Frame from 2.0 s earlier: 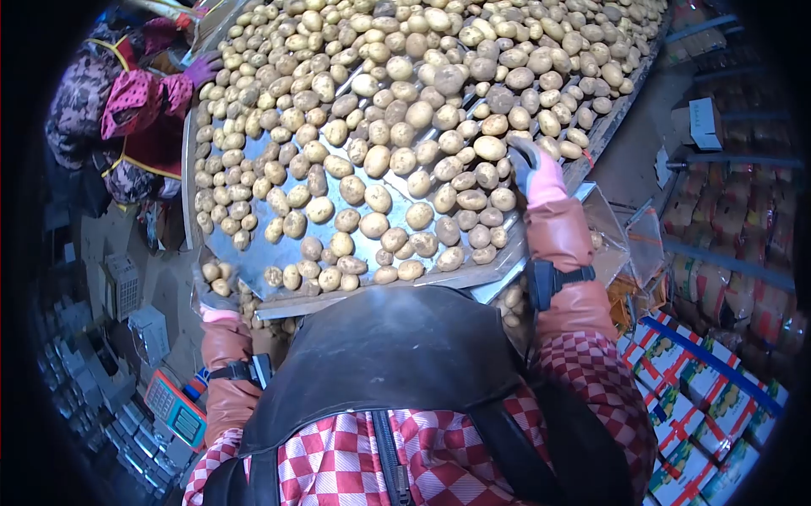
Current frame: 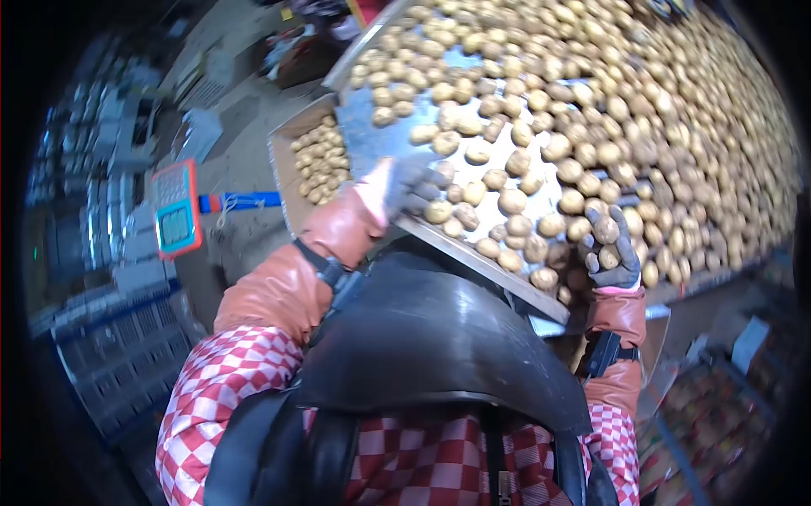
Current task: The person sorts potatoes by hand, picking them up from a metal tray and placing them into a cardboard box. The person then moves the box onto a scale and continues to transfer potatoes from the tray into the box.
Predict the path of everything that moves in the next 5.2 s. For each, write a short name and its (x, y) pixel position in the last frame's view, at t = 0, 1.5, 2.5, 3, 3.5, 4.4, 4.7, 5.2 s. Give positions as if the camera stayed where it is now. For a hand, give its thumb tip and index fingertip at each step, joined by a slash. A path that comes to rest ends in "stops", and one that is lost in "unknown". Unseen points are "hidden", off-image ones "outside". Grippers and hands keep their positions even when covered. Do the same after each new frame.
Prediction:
left hand: (443, 158)/(448, 175) (317, 128)/(314, 126) (339, 163)/(332, 143) (344, 166)/(344, 156) (335, 198)/(343, 198) (347, 219)/(347, 213) (439, 187)/(441, 175) (463, 136)/(462, 123)
right hand: (617, 238)/(611, 208) (431, 194)/(440, 178) (476, 214)/(490, 204) (471, 212)/(483, 200) (467, 213)/(480, 200) (576, 233)/(585, 221) (566, 207)/(571, 192) (513, 171)/(502, 162)

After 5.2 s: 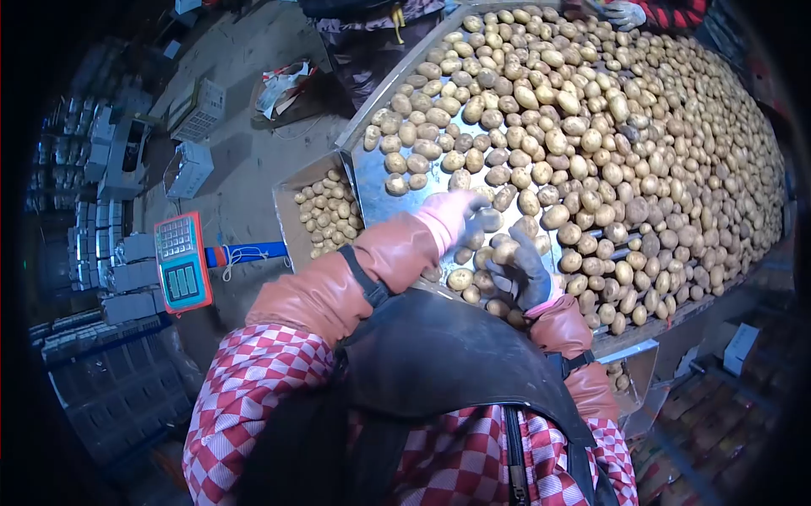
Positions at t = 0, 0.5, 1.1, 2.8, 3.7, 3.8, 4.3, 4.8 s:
handful of pale oval potatoes: (504, 252) (524, 243) (534, 209) (549, 203) (435, 221) (468, 238) hidden hidden
yellow potato with a dark blemish: hidden hidden hidden (486, 106) (316, 233) (372, 221) (562, 288) (638, 442)
left hand: (482, 217)/(480, 201) (429, 160)/(432, 142) (455, 87)/(451, 74) (503, 115)/(494, 99) (332, 240)/(320, 216) (384, 237)/(381, 204) (547, 297)/(566, 270) (531, 250)/(538, 240)
right hand: (528, 251)/(515, 236) (531, 217)/(516, 220) (550, 193)/(526, 181) (583, 187)/(555, 166) (441, 200)/(428, 198) (475, 209)/(460, 217) (550, 327)/(546, 294) (643, 454)/(641, 444)

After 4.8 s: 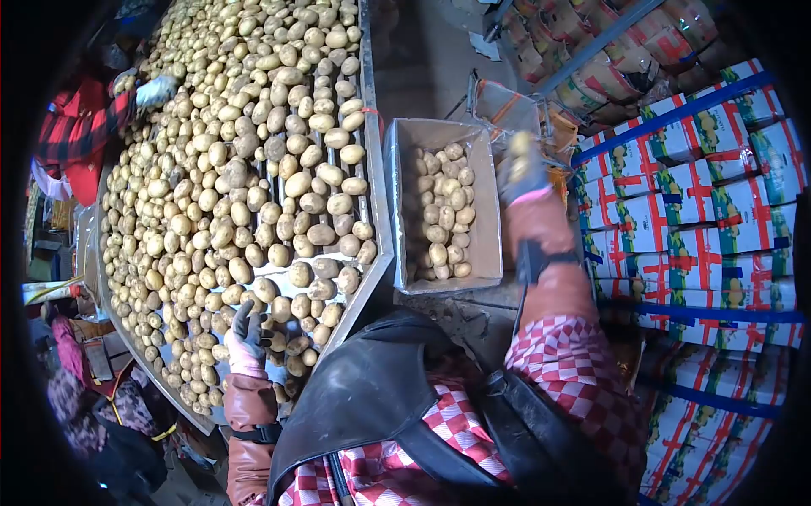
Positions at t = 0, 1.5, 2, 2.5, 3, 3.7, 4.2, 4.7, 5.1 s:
handful of round yellow potatoes: hidden hidden hidden hidden hidden (205, 257) (180, 306) (209, 329) (205, 339)
left hand: (260, 316)/(255, 304) (180, 272)/(159, 262) (186, 230)/(183, 219) (186, 204)/(184, 201) (182, 217)/(177, 211) (197, 249)/(207, 244) (177, 294)/(174, 276) (216, 319)/(200, 305) (210, 323)/(197, 311)
right hand: (540, 136)/(525, 141) (209, 163)/(196, 156) (234, 161)/(237, 154) (216, 182)/(205, 171) (192, 154)/(188, 152) (222, 159)/(220, 154) (149, 242)/(154, 242) (162, 212)/(159, 206) (157, 258)/(153, 259)

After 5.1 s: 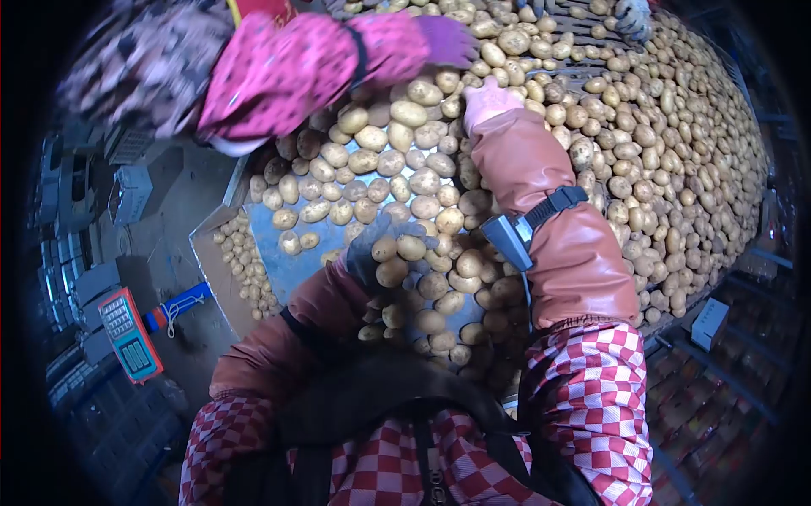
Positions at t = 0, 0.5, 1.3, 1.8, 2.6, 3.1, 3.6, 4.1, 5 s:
handful of round yellow potatoes: (395, 257) (412, 262) (231, 299) hidden hidden hidden hidden hidden hidden
handful of small pale potatoes: hidden hidden hidden hidden hidden hidden hidden (605, 141) (588, 125)
left hand: (423, 266)/(433, 241) (436, 267)/(457, 241) (212, 284)/(232, 272) (348, 264)/(357, 248) (455, 298)/(466, 282) (460, 293)/(471, 277) (448, 280)/(458, 264) (452, 271)/(457, 256) (453, 266)/(454, 257)
right hand: (483, 118)/(474, 98) (507, 161)/(506, 133) (425, 285)/(421, 257) (585, 302)/(601, 292) (605, 270)/(615, 261) (565, 180)/(588, 152) (621, 171)/(629, 156) (606, 150)/(609, 130) (590, 141)/(582, 112)

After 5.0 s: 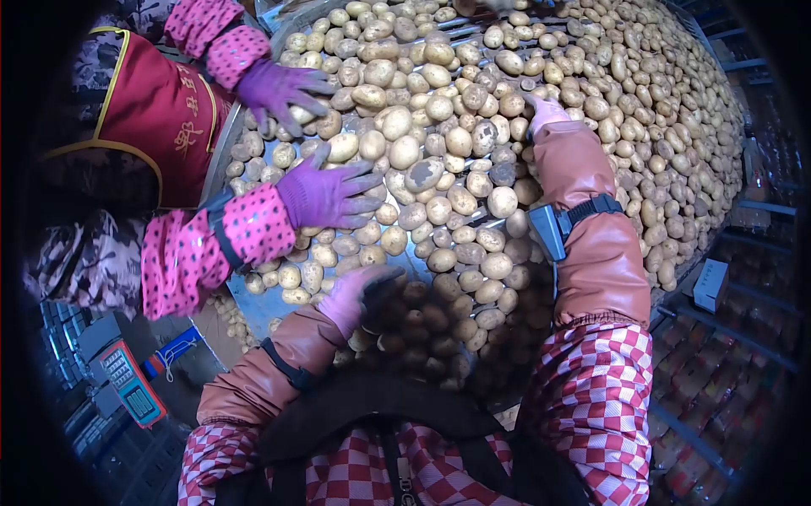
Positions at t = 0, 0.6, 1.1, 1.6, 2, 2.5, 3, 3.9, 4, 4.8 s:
handful of small pale potatoes: (530, 111) (535, 123) (517, 227) (266, 383) (219, 380) hidden hidden hidden hidden hidden
brownish potato: hidden hidden (529, 252) (282, 396) (232, 392) (212, 377) (223, 387) hidden hidden hidden
left hand: (400, 286)/(402, 276) (400, 288)/(405, 272) (401, 305)/(410, 285) (285, 384)/(275, 368) (229, 387)/(218, 364) (207, 358)/(213, 346) (210, 371)/(215, 355) (241, 385)/(249, 373) (240, 398)/(249, 384) (257, 340)/(271, 331)
right hand: (534, 127)/(521, 98) (546, 147)/(539, 114) (574, 230)/(542, 200) (271, 380)/(256, 351) (248, 404)/(225, 382) (211, 377)/(210, 367) (219, 373)/(221, 391) (280, 402)/(282, 401) (317, 391)/(322, 393) (608, 414)/(606, 392)

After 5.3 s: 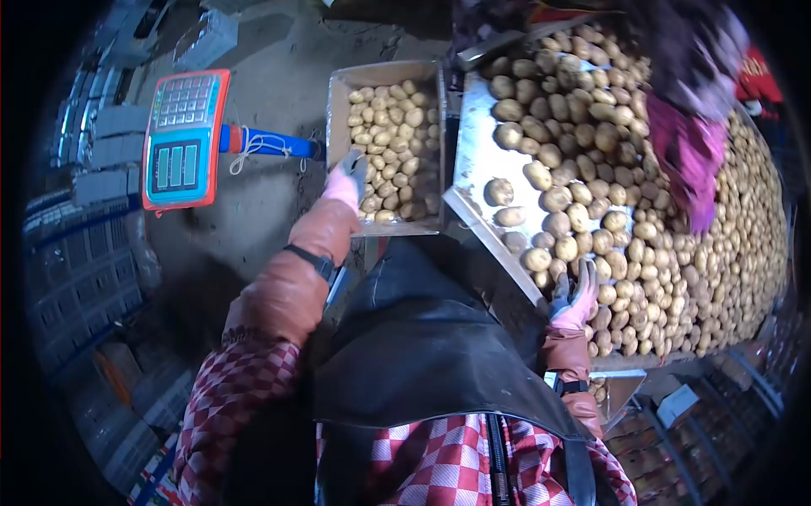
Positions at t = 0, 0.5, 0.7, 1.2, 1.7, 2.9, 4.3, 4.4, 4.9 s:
left hand: (361, 157)/(358, 152) (410, 213)/(418, 194) (399, 197)/(404, 192) (406, 113)/(404, 111) (399, 108)/(395, 105) (396, 139)/(388, 126) (397, 179)/(395, 181) (378, 168)/(376, 169) (395, 160)/(383, 161)

